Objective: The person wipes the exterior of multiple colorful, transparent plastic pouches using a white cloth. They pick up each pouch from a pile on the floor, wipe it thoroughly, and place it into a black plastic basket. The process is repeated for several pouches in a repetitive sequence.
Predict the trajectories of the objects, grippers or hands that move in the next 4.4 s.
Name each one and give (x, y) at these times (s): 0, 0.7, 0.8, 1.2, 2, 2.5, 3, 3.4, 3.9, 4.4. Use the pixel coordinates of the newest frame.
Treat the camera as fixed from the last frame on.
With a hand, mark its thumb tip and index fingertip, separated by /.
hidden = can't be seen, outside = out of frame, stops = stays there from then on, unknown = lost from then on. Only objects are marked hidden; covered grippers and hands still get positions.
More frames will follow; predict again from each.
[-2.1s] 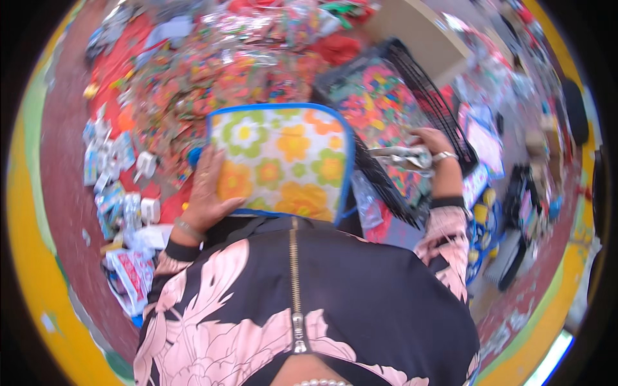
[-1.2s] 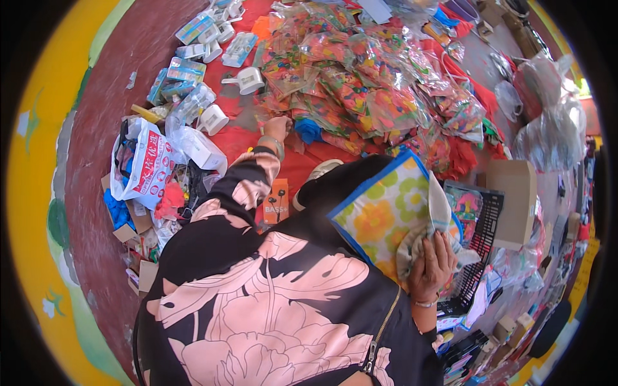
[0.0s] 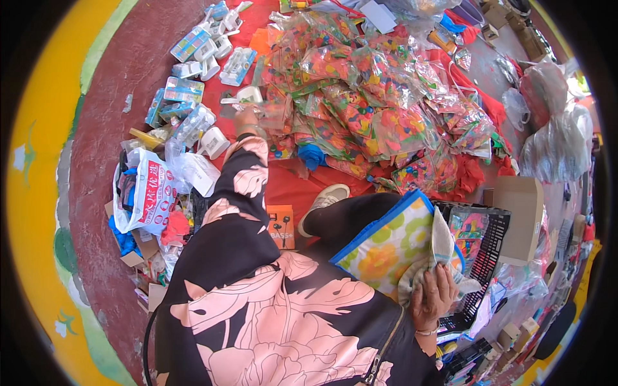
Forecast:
white cloth with blue stripes: (435, 265) (421, 336) (408, 341) (409, 332) (433, 308) (420, 335) (420, 341) (404, 324) (402, 336) (399, 334)
clear pouch of colorful balloons: (268, 114) (327, 192) (409, 250) (451, 293) (466, 281) (449, 304) (441, 294) (417, 273) stops
left hand: (249, 104)/(251, 108) (274, 38)/(361, 58) (391, 91)/(473, 147) (456, 206)/(472, 206) (411, 263)/(413, 262) (422, 272)/(411, 272) (416, 240)/(404, 251) (395, 214)/(384, 209) stops
right hand: (425, 285)/(429, 273) (467, 311)/(471, 284) (453, 313)/(461, 263) (456, 304)/(452, 297) (473, 287)/(475, 277) (448, 313)/(453, 298) (451, 317)/(449, 316) (426, 305)/(424, 312) (426, 314)/(422, 317) (425, 315)/(422, 318)

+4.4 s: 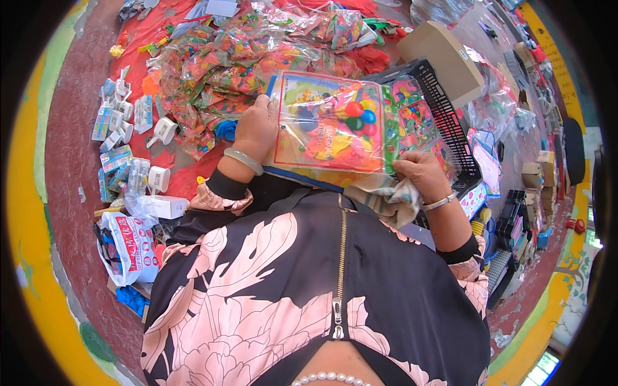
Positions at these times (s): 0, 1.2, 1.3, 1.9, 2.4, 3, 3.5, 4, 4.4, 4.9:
white cloth with blue stripes: (388, 200) (331, 112) (348, 109) (417, 164) (404, 134) (423, 158) (332, 78) (329, 106) (412, 131) (408, 169)
clear pouch of colorful balloons: (333, 125) (335, 132) (331, 130) (335, 134) (336, 131) (337, 129) (307, 132) (314, 132) (330, 132) (343, 135)
left hand: (277, 102)/(270, 106) (283, 106)/(276, 112) (282, 105)/(276, 111) (280, 105)/(275, 110) (282, 95)/(279, 95) (260, 120)/(269, 123) (276, 135)/(274, 119) (276, 133)/(271, 111) (272, 130)/(269, 110) (310, 123)/(314, 117)
right hand: (393, 163)/(395, 169) (326, 134)/(320, 110) (341, 128)/(337, 106) (428, 155)/(427, 149) (400, 108)/(404, 107) (414, 178)/(407, 167) (333, 120)/(327, 96) (323, 137)/(319, 113) (415, 136)/(416, 136) (382, 126)/(384, 85)

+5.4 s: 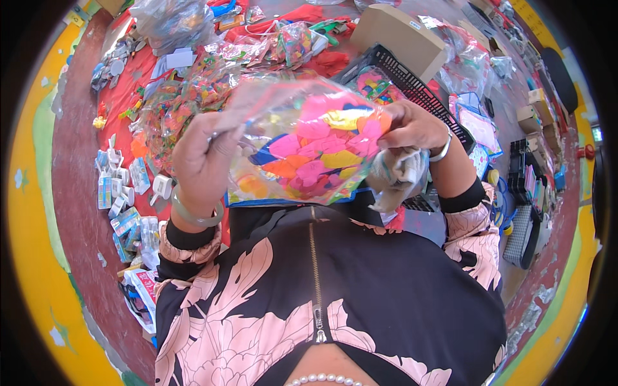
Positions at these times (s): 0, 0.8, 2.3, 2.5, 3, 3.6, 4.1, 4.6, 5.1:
white cloth with blue stripes: (398, 177) (406, 180) (399, 205) (382, 202) (454, 178) (413, 123) (408, 143) (322, 94) (315, 117)
clear pouch of colorful balloons: (307, 140) (310, 137) (334, 150) (312, 150) (430, 117) (389, 93) (371, 93) stops
left hand: (237, 130)/(238, 125) (236, 121)/(237, 120) (254, 106)/(275, 105) (254, 108)/(266, 97) (294, 118)/(299, 130) (257, 140)/(259, 143) (261, 138)/(261, 140) (268, 129)/(273, 136) (187, 167)/(190, 168)
right hand: (381, 142)/(367, 135) (401, 115)/(400, 117) (406, 150)/(398, 136) (384, 160)/(379, 149) (478, 117)/(470, 120) (431, 81)/(426, 86) (420, 116)/(419, 124) (340, 89)/(335, 83) (328, 136)/(319, 130)

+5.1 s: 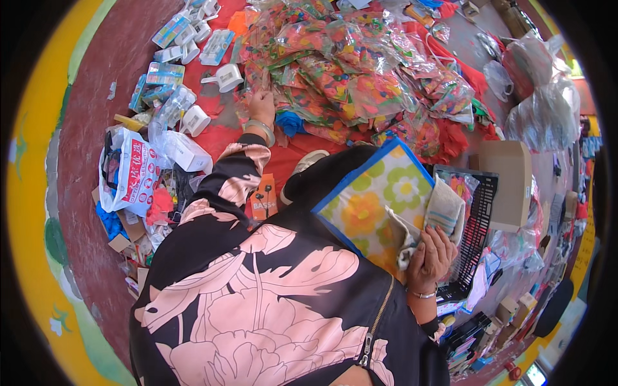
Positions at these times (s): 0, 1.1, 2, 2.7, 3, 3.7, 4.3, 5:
white cloth with blue stripes: (433, 220) (438, 220) (425, 221) (466, 255) (477, 259) (413, 201) (431, 204) (441, 246)
clear pouch of colorful balloons: (259, 104) (270, 108) (322, 105) (406, 212) (408, 221) (387, 213) stops
left hand: (271, 94)/(273, 98) (311, 96)/(309, 98) (275, 73)/(301, 57) (378, 180)/(392, 173) (371, 213)/(380, 205) (347, 199)/(342, 196) (377, 158)/(368, 154) (359, 146)/(352, 148)
right hand: (425, 244)/(425, 233) (426, 244)/(427, 236) (431, 239)/(436, 224) (488, 269)/(499, 262) (475, 278)/(493, 268) (404, 227)/(418, 208) (413, 228)/(430, 211) (453, 248)/(462, 235)

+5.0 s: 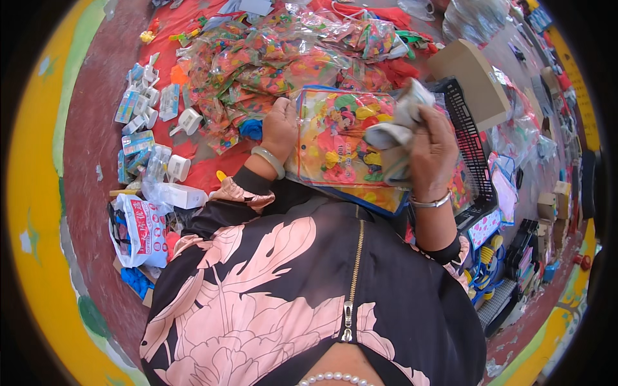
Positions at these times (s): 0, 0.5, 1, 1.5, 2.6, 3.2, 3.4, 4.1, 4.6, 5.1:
white cloth with blue stripes: (401, 130) (343, 113) (417, 137) (444, 151) (467, 202) (460, 171) (418, 217) (344, 124) (386, 132) (441, 211)
clear pouch of colorful balloons: (348, 140) (357, 139) (351, 140) (359, 142) (377, 140) (364, 142) (358, 150) (353, 148) (342, 152) (353, 153)
left hand: (295, 101)/(293, 107) (293, 102)/(294, 110) (294, 102)/(293, 110) (310, 107)/(310, 107) (283, 74)/(291, 73) (287, 148)/(293, 144) (288, 164)/(298, 160) (310, 153)/(311, 123) (299, 161)/(299, 123) (297, 155)/(295, 124)
right hand: (414, 126)/(411, 108) (316, 143)/(320, 110) (418, 145)/(418, 137) (409, 113)/(398, 84) (458, 157)/(455, 144) (420, 195)/(419, 190) (423, 198)/(420, 192) (333, 159)/(324, 137) (376, 169)/(372, 148) (447, 193)/(445, 191)

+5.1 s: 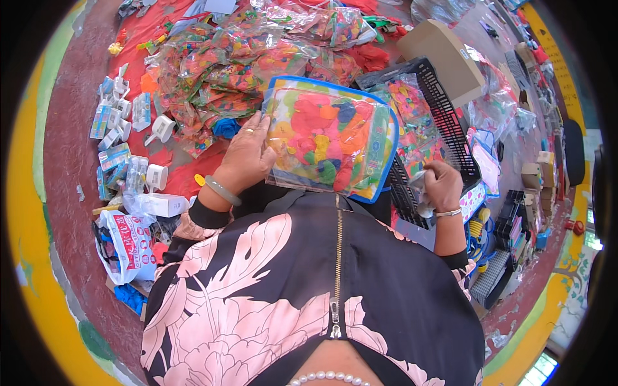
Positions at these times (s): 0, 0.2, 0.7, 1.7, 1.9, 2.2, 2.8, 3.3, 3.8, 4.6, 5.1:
white cloth with blue stripes: (423, 188) (405, 184) (390, 178) (473, 186) (455, 173) (438, 173) (436, 176) (335, 117) (338, 114) stops
clear pouch of colorful balloons: (326, 140) (324, 139) (319, 138) (460, 154) (444, 157) (431, 146) (419, 139) (419, 139) hidden hidden hidden
clear pouch of colorful balloons: hidden hidden hidden hidden hidden hidden hidden (232, 104) (232, 104) (236, 109) (219, 108)
left hand: (269, 149)/(264, 117) (266, 148)/(260, 112) (265, 144)/(256, 115) (301, 115)/(308, 107) (299, 116)/(306, 109) (296, 116)/(303, 109) (304, 114)/(309, 108) (294, 107)/(299, 123) (204, 134)/(207, 134) (244, 121)/(242, 125) (223, 123)/(222, 125)
right hand: (426, 169)/(425, 168) (408, 153)/(408, 146) (378, 140)/(378, 135) (482, 145)/(483, 149) (464, 140)/(465, 142) (451, 146)/(452, 149) (450, 153)/(449, 152) (355, 138)/(343, 127) (361, 137)/(352, 126) stops

